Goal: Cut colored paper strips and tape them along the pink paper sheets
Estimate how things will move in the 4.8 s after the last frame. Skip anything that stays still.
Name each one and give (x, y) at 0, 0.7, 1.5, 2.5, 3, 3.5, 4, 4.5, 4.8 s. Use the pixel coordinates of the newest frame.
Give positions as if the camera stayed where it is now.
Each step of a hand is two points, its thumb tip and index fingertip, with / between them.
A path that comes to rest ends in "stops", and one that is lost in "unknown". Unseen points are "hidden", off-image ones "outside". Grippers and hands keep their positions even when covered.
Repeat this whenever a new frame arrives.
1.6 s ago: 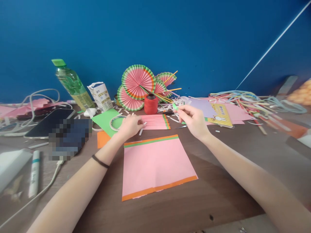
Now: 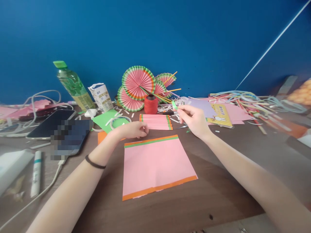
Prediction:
large pink paper sheet with orange borders: (156, 166) (154, 149) stops
green paper strip: (174, 106) (173, 104) (157, 134) (160, 140) (158, 147) (158, 156) (157, 163) stops
left hand: (146, 136)/(147, 136) (143, 132)/(140, 132) (151, 138)/(151, 141) (133, 139)/(138, 139) (132, 150)/(133, 149) (129, 160)/(127, 162) (127, 165)/(125, 167) (127, 167)/(126, 168) (127, 168)/(125, 169)
right hand: (178, 110)/(175, 113) (177, 111)/(173, 112) (162, 138)/(159, 138) (177, 143)/(173, 143) (178, 149)/(175, 148) (178, 157)/(174, 154) (177, 162)/(178, 162) stops

